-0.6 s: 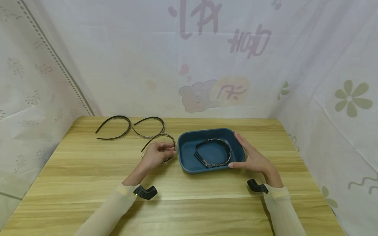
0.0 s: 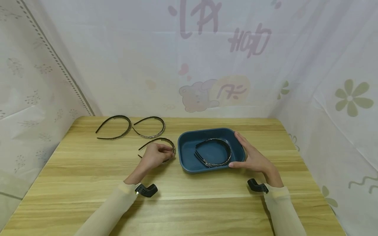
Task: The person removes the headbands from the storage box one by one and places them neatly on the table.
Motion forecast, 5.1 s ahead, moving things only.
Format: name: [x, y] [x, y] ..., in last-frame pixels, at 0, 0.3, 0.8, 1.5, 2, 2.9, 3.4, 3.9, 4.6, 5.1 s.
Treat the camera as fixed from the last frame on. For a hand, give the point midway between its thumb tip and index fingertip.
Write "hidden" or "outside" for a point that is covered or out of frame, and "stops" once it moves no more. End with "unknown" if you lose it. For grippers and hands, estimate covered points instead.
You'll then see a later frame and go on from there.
left hand: [167, 153] [166, 154] [166, 148] [168, 134] [175, 129] [191, 130] [198, 131] [207, 137] [218, 145] [223, 149]

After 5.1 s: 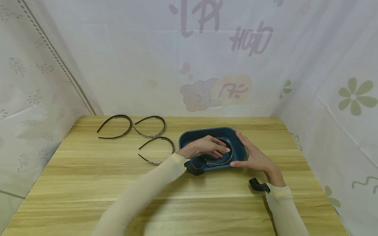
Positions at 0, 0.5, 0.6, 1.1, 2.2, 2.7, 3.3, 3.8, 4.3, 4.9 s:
black toothed headband with rhinestones: [216, 152] [216, 152] [216, 152] [215, 152] [215, 150] [213, 145] [209, 141] [193, 136] [172, 132] [149, 134]
left hand: [224, 149] [227, 154] [227, 155] [227, 159] [227, 155] [225, 150] [219, 147] [202, 145] [181, 141] [158, 141]

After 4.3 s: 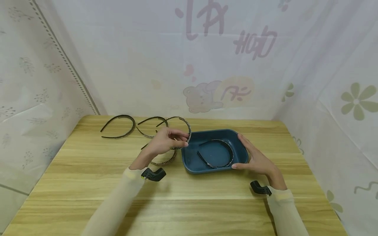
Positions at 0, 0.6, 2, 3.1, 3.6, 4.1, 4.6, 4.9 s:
black toothed headband with rhinestones: [175, 133] [152, 134] [115, 154] [119, 152] stops
left hand: [184, 141] [161, 141] [127, 155] [129, 152] [128, 142] [141, 134] [157, 133] [166, 132]

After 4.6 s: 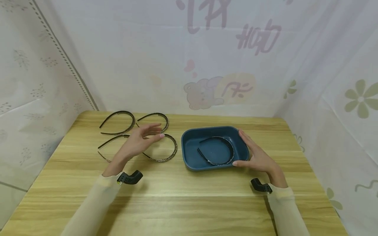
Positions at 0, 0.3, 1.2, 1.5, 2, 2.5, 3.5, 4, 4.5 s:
left hand: [157, 130] [166, 129] [190, 130] [198, 131] [210, 134] [221, 140] [229, 158] stops

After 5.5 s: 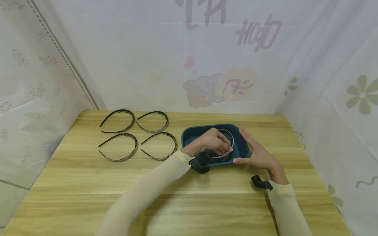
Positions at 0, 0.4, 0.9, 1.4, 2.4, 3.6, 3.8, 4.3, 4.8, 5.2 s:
black headband with silver decoration: [217, 144] [215, 139] [205, 133] [190, 128] [155, 122] [118, 126] [110, 127] [89, 132] [74, 139] [75, 145]
left hand: [229, 149] [227, 145] [217, 138] [201, 130] [167, 122] [130, 121] [122, 121] [102, 125] [89, 132] [88, 136]

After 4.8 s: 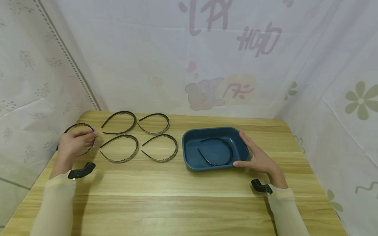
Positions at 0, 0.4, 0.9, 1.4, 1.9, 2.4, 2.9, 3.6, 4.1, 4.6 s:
left hand: [91, 132] [89, 137] [88, 138] [89, 137] [90, 131] [101, 126] [111, 123] [128, 123] [140, 123] [155, 122]

